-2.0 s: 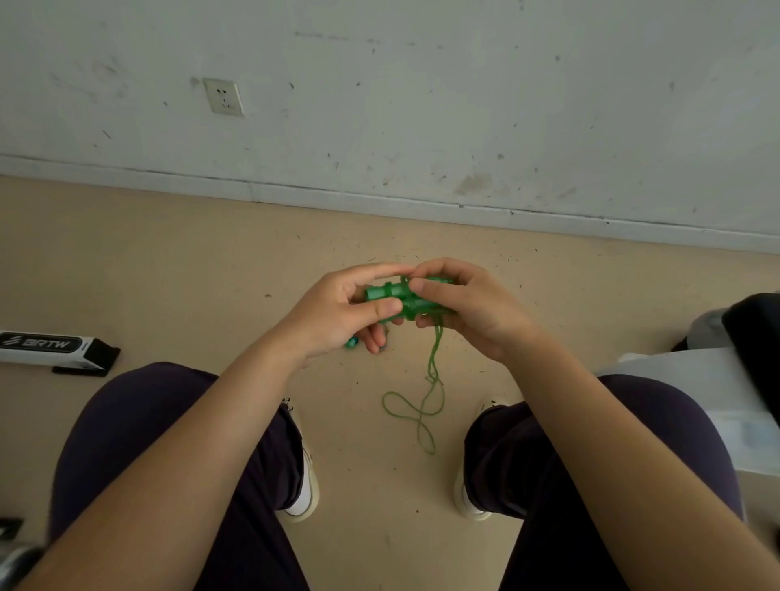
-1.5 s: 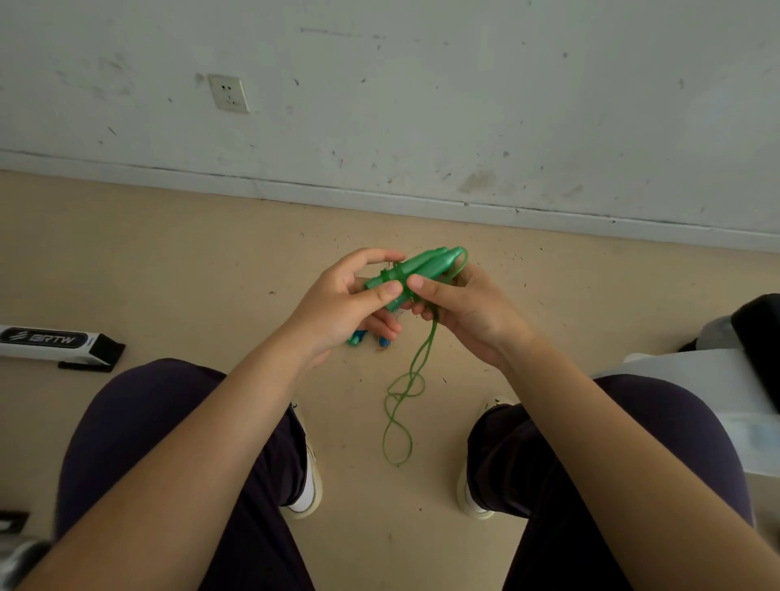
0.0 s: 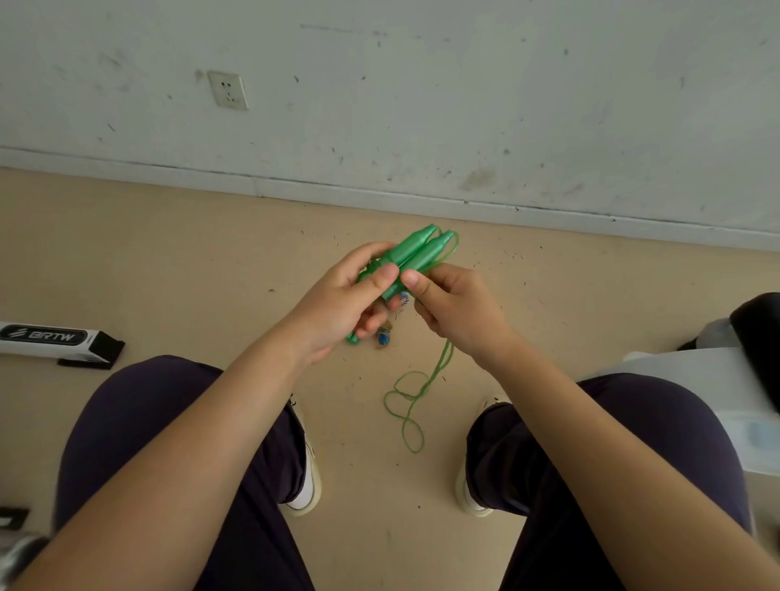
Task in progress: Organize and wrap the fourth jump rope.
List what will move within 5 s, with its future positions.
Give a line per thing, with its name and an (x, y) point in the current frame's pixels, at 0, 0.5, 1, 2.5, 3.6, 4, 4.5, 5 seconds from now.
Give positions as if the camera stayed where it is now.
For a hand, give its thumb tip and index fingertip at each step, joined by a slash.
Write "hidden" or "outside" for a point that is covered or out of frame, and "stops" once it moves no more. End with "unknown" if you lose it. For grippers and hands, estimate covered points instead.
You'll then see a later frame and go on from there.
green jump rope: (406, 261) (410, 312) (408, 312) (413, 302) (385, 248) (402, 307) (405, 311) (394, 271)
left hand: (395, 265)/(406, 251) (407, 311)/(405, 308) (422, 313)/(414, 307) (419, 294)/(414, 291) (383, 251)/(384, 244) (409, 306)/(413, 297) (423, 312)/(420, 303) (401, 267)/(401, 259)
right hand: (403, 268)/(408, 301) (418, 276)/(423, 287) (404, 280)/(409, 286) (420, 276)/(423, 282) (405, 291)/(391, 289) (410, 289)/(411, 296) (399, 295)/(428, 290) (404, 280)/(397, 280)

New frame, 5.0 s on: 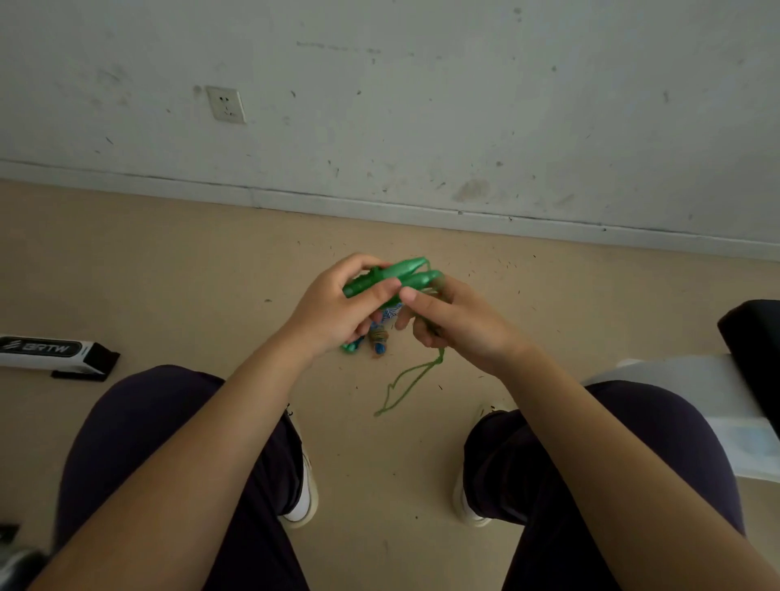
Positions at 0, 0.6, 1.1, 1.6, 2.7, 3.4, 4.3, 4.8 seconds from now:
green jump rope: (390, 281) (377, 268) (402, 318) (404, 321) (390, 306) (401, 324) (370, 271) (403, 326)
left hand: (397, 277)/(397, 269) (380, 267)/(374, 269) (417, 322)/(418, 306) (422, 328)/(414, 308) (399, 303)/(402, 291) (419, 326)/(414, 306) (372, 278)/(372, 258) (403, 340)/(415, 305)
right hand: (400, 290)/(393, 290) (399, 301)/(399, 322) (409, 290)/(417, 297) (400, 300)/(422, 293) (413, 290)/(418, 304) (401, 296)/(422, 295) (398, 300)/(397, 315) (407, 296)/(419, 305)

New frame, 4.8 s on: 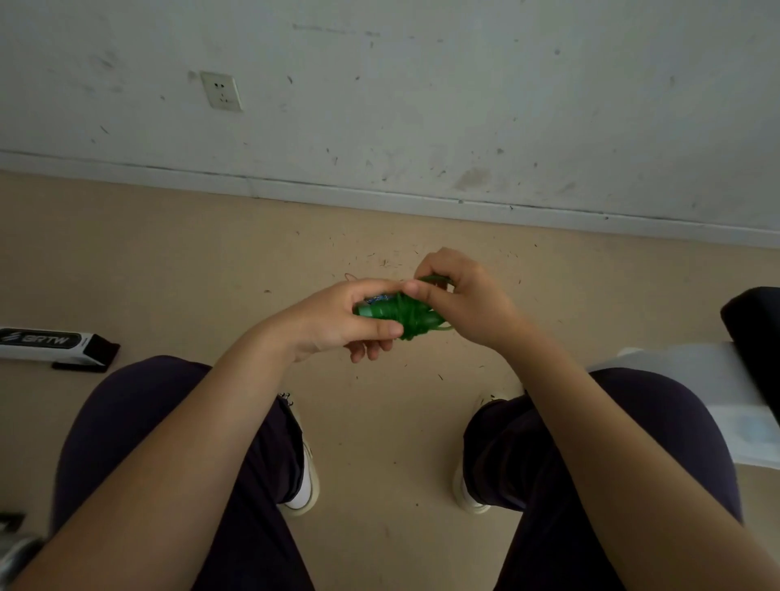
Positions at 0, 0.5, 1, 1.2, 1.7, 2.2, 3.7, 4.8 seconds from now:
green jump rope: (402, 314) (400, 320) (393, 305) (387, 297) (384, 297) (389, 305) (389, 293) (390, 294)
left hand: (401, 329)/(414, 294) (416, 317)/(411, 315) (404, 302)/(396, 303) (398, 291)/(388, 299) (392, 292)/(411, 262) (396, 318)/(415, 283) (391, 296)/(404, 267) (399, 300)/(405, 269)
right hand: (405, 284)/(418, 293) (419, 271)/(434, 301) (425, 276)/(422, 285) (424, 277)/(411, 276) (427, 295)/(413, 282) (422, 294)/(429, 297) (420, 287)/(411, 291) (418, 284)/(416, 283)

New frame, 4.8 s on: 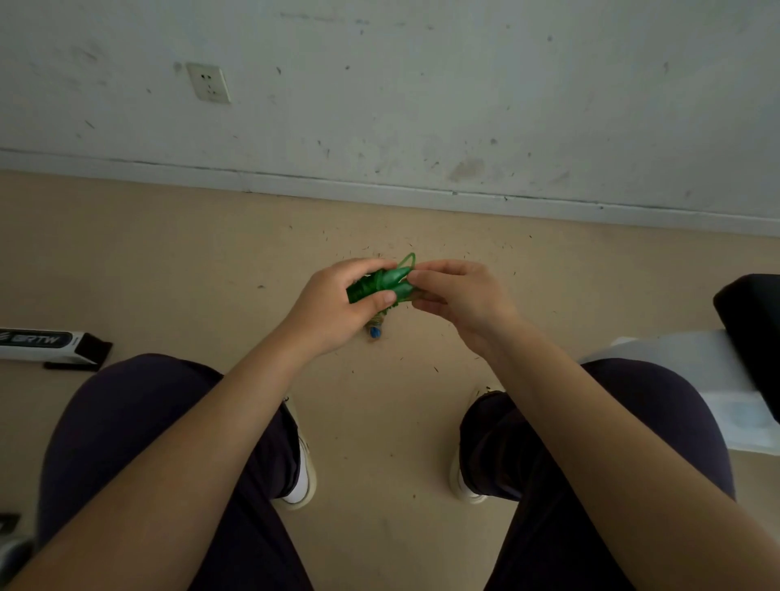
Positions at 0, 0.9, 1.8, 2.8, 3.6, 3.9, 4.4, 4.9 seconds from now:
green jump rope: (381, 288) (380, 280) (381, 281) (368, 274) (379, 294) (378, 302) (387, 302) (371, 299)
left hand: (390, 293)/(396, 261) (387, 287)/(394, 257) (399, 297)/(385, 268) (388, 278)/(383, 255) (396, 288)/(391, 272) (404, 291)/(395, 289) (407, 311)/(408, 308) (392, 306)/(378, 307)
right hand: (409, 277)/(407, 275) (406, 270)/(400, 276) (405, 271)/(403, 262) (405, 257)/(413, 263) (406, 273)/(411, 272) (390, 282)/(421, 299) (429, 250)/(450, 264) (414, 253)/(453, 264)

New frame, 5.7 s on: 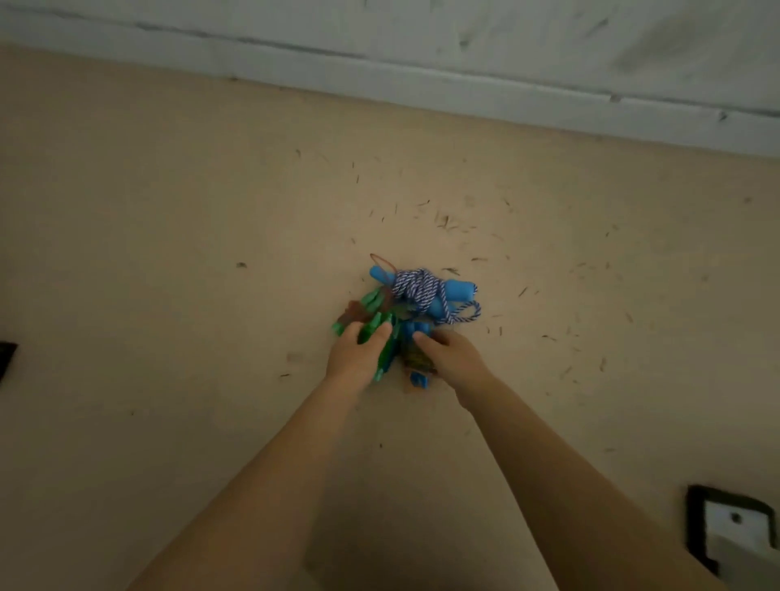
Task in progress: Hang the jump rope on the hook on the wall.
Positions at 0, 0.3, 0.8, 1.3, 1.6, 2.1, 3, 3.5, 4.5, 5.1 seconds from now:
green jump rope: (373, 329) (394, 348) hidden hidden hidden hidden hidden hidden hidden hidden
green-handled jump rope with blue cord: (390, 350) (407, 365) hidden hidden hidden hidden hidden hidden hidden hidden
blue-handled jump rope with brown cord: (418, 356) (441, 364) hidden hidden hidden hidden hidden hidden hidden hidden
left hand: (387, 320)/(380, 332) (418, 318)/(403, 328) unknown
right hand: (412, 332)/(417, 340) (428, 331)/(427, 333) unknown

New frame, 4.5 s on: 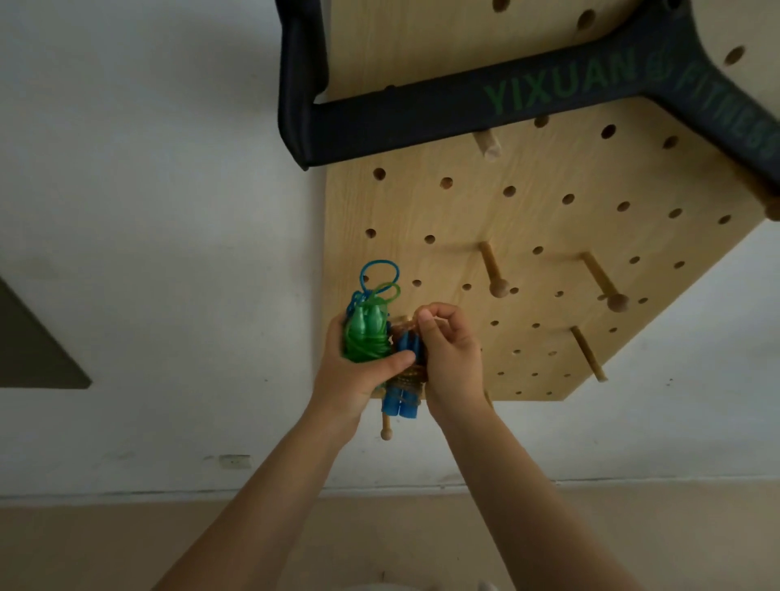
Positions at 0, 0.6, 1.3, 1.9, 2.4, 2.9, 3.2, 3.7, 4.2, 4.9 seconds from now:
green jump rope: (368, 333) (366, 338) (467, 371) (564, 379) (558, 362) (553, 364) (555, 358) (559, 364) (616, 404) (624, 432)
green-handled jump rope with blue cord: (356, 306) (358, 316) (459, 349) (555, 362) (548, 347) (543, 349) (545, 344) (552, 347) (572, 388) (584, 388)
blue-handled jump rope with brown cord: (406, 375) (399, 388) (509, 425) (609, 423) (603, 409) (600, 407) (598, 381) (593, 367) stops
left hand: (413, 364)/(376, 314) (399, 372)/(373, 325) (516, 394)/(466, 353) (603, 401)/(560, 367) (591, 378)/(550, 352) (590, 381)/(541, 350) (588, 372)/(547, 344) (592, 379)/(558, 349) (589, 363)/(554, 370) (613, 406)/(592, 383)
right hand: (421, 313)/(419, 314) (423, 324)/(421, 324) (522, 374)/(522, 378) (605, 378)/(606, 378) (603, 375)/(610, 378) (602, 383)/(603, 379) (602, 372)/(599, 371) (605, 338)/(601, 340) (626, 376)/(627, 376) (627, 402)/(624, 397)

